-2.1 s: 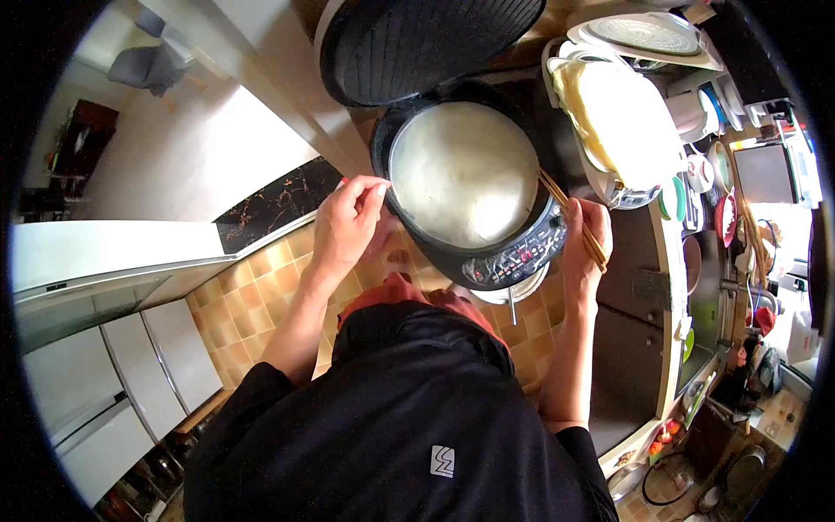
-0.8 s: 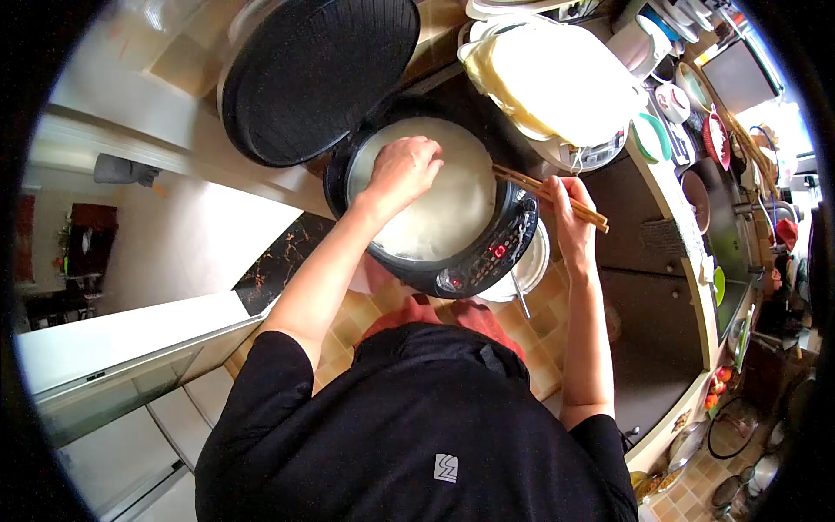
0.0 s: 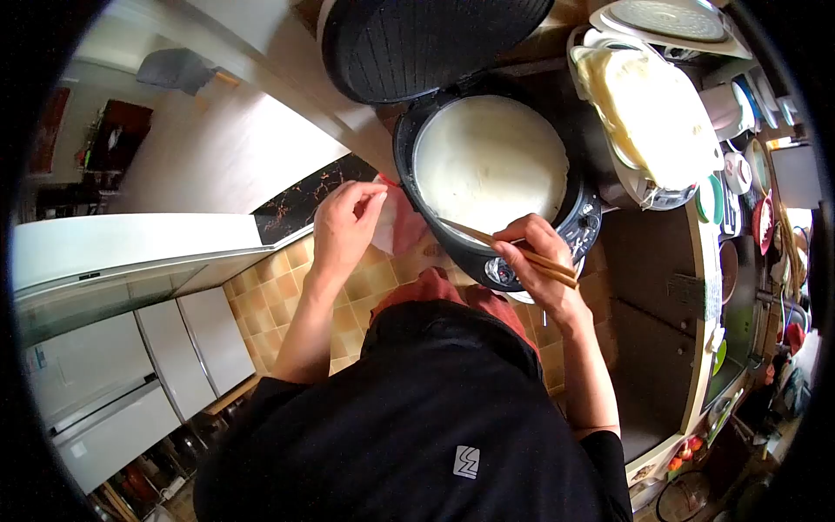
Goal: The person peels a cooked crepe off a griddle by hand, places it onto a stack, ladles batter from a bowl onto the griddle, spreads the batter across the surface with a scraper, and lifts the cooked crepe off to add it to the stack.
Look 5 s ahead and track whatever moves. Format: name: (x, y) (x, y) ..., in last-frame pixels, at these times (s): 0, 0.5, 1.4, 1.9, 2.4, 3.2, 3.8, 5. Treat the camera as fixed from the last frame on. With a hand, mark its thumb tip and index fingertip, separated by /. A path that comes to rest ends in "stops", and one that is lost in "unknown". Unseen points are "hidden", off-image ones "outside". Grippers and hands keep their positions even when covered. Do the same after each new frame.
pair of wooden chopsticks: (511, 252) (469, 244) (572, 231) (583, 235) (573, 227) (592, 229) (586, 223) (601, 216)
left hand: (383, 195)/(381, 190) (368, 215)/(367, 209) (434, 230)/(432, 224) (411, 231)/(409, 228) (424, 230)/(423, 223) (429, 230)/(427, 224) (439, 225)/(439, 221) (555, 147)/(556, 145)
right hand: (497, 247)/(505, 241) (464, 233)/(470, 229) (569, 202)/(579, 227) (588, 197)/(577, 223) (582, 193)/(570, 215) (607, 196)/(590, 213) (576, 212)/(585, 206) (600, 204)/(600, 204)

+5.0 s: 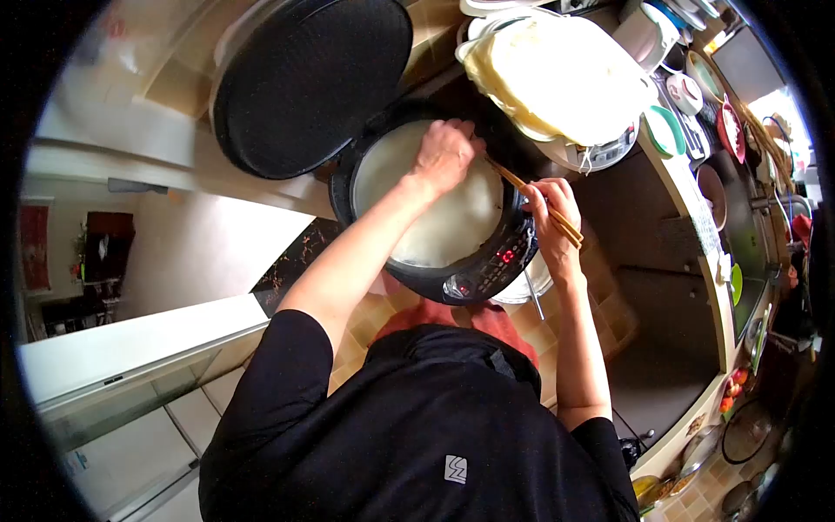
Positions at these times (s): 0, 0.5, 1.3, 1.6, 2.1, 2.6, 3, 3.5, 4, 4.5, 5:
pair of wooden chopsticks: (535, 201) (550, 206) (537, 207) (532, 232) (471, 303) (485, 284) (519, 248) (525, 272) (685, 244) (685, 175) (671, 113)
thin pale crepe: (429, 196) (431, 197) (430, 199) (432, 214) (402, 226) (413, 228) (421, 218) stops
left hand: (473, 151)/(473, 148) (470, 149)/(469, 147) (456, 147)/(458, 143) (426, 179)/(433, 169) (355, 255)/(361, 239) (380, 194)/(381, 183) (432, 134)/(436, 115) (378, 265)/(377, 247) (361, 263)/(358, 248) (357, 308)/(352, 293) (361, 334)/(354, 321)
right hand: (529, 190)/(530, 189) (552, 187)/(541, 185) (542, 192)/(531, 190) (529, 215)/(523, 216) (465, 306)/(467, 292) (503, 276)/(492, 267) (538, 230)/(522, 228) (545, 257)/(532, 255) (704, 225)/(683, 216) (683, 179)/(685, 173) (684, 154)/(673, 140)

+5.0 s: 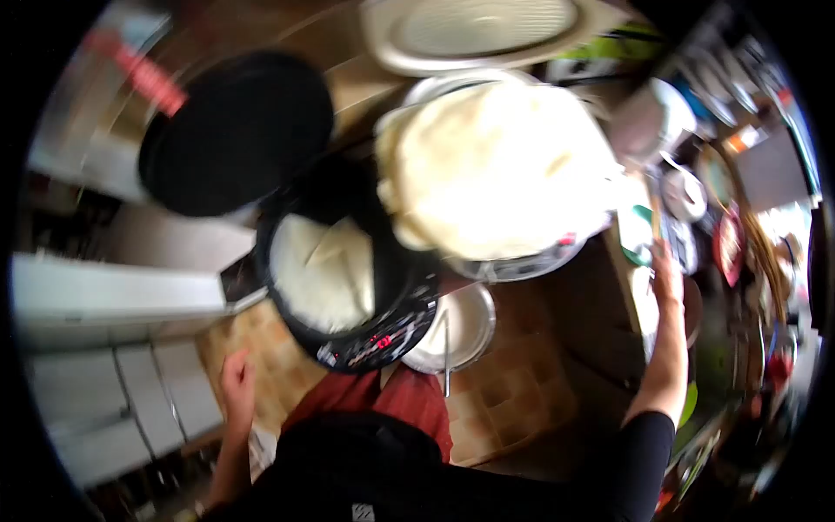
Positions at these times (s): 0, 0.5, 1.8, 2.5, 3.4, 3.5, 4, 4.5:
pair of wooden chopsticks: (656, 217) (655, 237) stops
thin pale crepe: (322, 273) (322, 273) (297, 278) (297, 373) (485, 165) (484, 162) (470, 156) (475, 158)
left hand: (248, 364)/(245, 352) (244, 324)/(244, 317) (268, 268)/(270, 240) (195, 345)/(219, 339) (369, 208)/(381, 196) (368, 205)/(378, 192) (344, 192)/(359, 176) (360, 178)/(376, 155)
right hand: (657, 267)/(650, 248) (587, 328)/(589, 319) (269, 307)/(269, 299) (257, 387)/(266, 371) (582, 231)/(584, 223) (584, 197)/(590, 195) (442, 168)/(446, 160) (426, 231)/(436, 201)

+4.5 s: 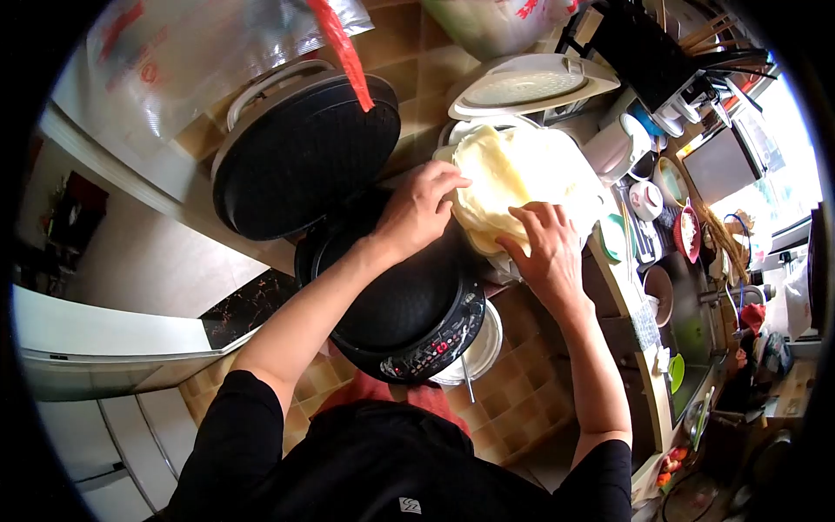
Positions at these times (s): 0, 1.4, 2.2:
left hand: (451, 200)/(466, 182) (563, 211)/(554, 200) (349, 385)/(360, 397)
right hand: (511, 236)/(519, 215) (597, 183)/(595, 185) (480, 383)/(484, 391)

